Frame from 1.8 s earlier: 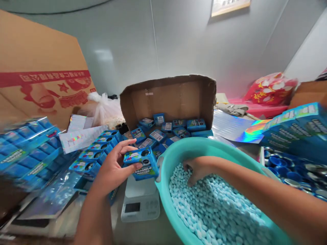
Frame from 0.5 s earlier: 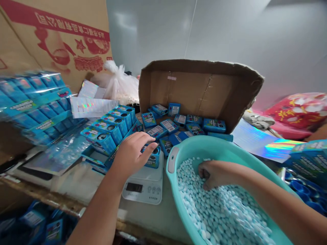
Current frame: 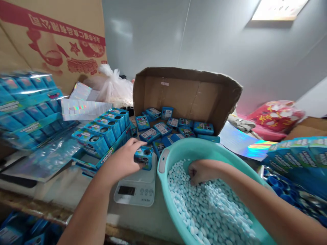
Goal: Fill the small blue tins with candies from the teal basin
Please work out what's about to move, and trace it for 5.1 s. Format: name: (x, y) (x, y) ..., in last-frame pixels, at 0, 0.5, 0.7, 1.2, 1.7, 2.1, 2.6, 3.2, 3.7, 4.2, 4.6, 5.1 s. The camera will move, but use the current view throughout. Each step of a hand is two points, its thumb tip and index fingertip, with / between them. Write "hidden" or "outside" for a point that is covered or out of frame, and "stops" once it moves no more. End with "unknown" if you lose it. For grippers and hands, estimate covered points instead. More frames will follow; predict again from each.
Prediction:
small blue candy tin: (144, 157) (161, 151) (163, 149) (163, 153) (147, 149) (139, 152) (141, 151) (141, 151) (142, 151) (138, 153) stops
left hand: (146, 162)/(149, 144) (157, 159)/(168, 154) (162, 162)/(174, 159) (156, 158)/(174, 159) (145, 153)/(146, 137) (135, 149)/(138, 141) (145, 143)/(138, 129) (144, 140)/(139, 134) (146, 141)/(142, 140) (138, 135)/(138, 131) (122, 138)/(121, 131) (116, 138)/(116, 131)
right hand: (195, 187)/(195, 183) (193, 188)/(195, 182) (192, 188)/(194, 181) (189, 184)/(195, 181) (187, 183)/(196, 181) (189, 187)/(195, 181) (186, 181)/(194, 180) (187, 181)/(194, 179) (187, 179)/(192, 177) (195, 186)/(194, 183) (186, 188)/(188, 181) (184, 182)/(186, 184)

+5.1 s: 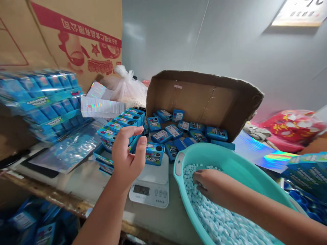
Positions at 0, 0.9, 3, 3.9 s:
left hand: (143, 138)/(142, 131) (154, 138)/(155, 140) (154, 142)/(159, 140) (155, 136)/(157, 135)
right hand: (199, 187)/(202, 190) (192, 166)/(187, 164) unknown

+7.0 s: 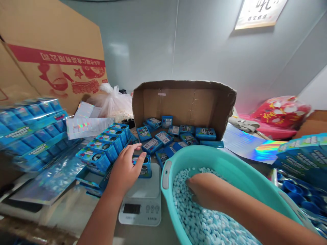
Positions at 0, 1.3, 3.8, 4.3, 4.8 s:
handful of shiny blue lids: hidden hidden hidden outside (251, 197)
left hand: (145, 152)/(143, 145) (152, 160)/(145, 148) unknown

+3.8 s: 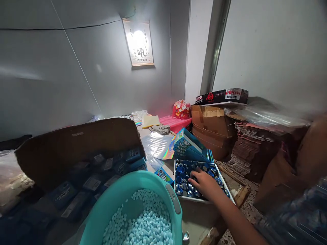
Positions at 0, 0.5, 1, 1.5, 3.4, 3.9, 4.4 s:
handful of shiny blue lids: hidden (195, 171) (139, 223) (139, 237) (131, 244) (134, 241) (137, 237)
right hand: (190, 178)/(191, 179) (189, 167)/(191, 173) (135, 201)/(138, 205) (130, 212)/(133, 220) (124, 216)/(128, 232) (129, 212)/(128, 228) (131, 211)/(134, 216)

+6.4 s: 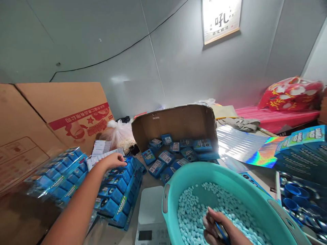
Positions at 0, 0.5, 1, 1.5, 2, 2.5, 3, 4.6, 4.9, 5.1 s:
handful of shiny blue lids: hidden (220, 230) (228, 228) (229, 224) (226, 224) (224, 225) (222, 223) (221, 228) stops
round shiny blue lid: hidden hidden hidden hidden hidden hidden hidden hidden (141, 194) (107, 175)
left hand: (128, 162)/(122, 163) (131, 156)/(126, 158) outside outside/(236, 240) (118, 175)/(123, 171) (123, 177)/(127, 176) (129, 170)/(124, 166) outside (146, 190)/(148, 186) (113, 175)/(113, 175)

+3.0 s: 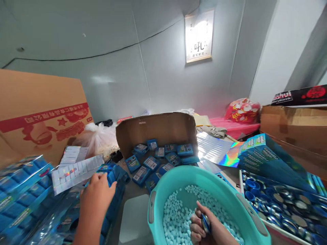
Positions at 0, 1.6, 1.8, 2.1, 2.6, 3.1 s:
handful of shiny blue lids: (205, 223) (205, 229) (206, 227) (205, 229) stops
round shiny blue lid: hidden hidden (127, 206) (84, 188) (92, 183) hidden
left hand: (112, 180)/(106, 175) outside (133, 200)/(135, 195) (91, 187)/(91, 187) (93, 192)/(93, 185) (101, 183)/(94, 183)

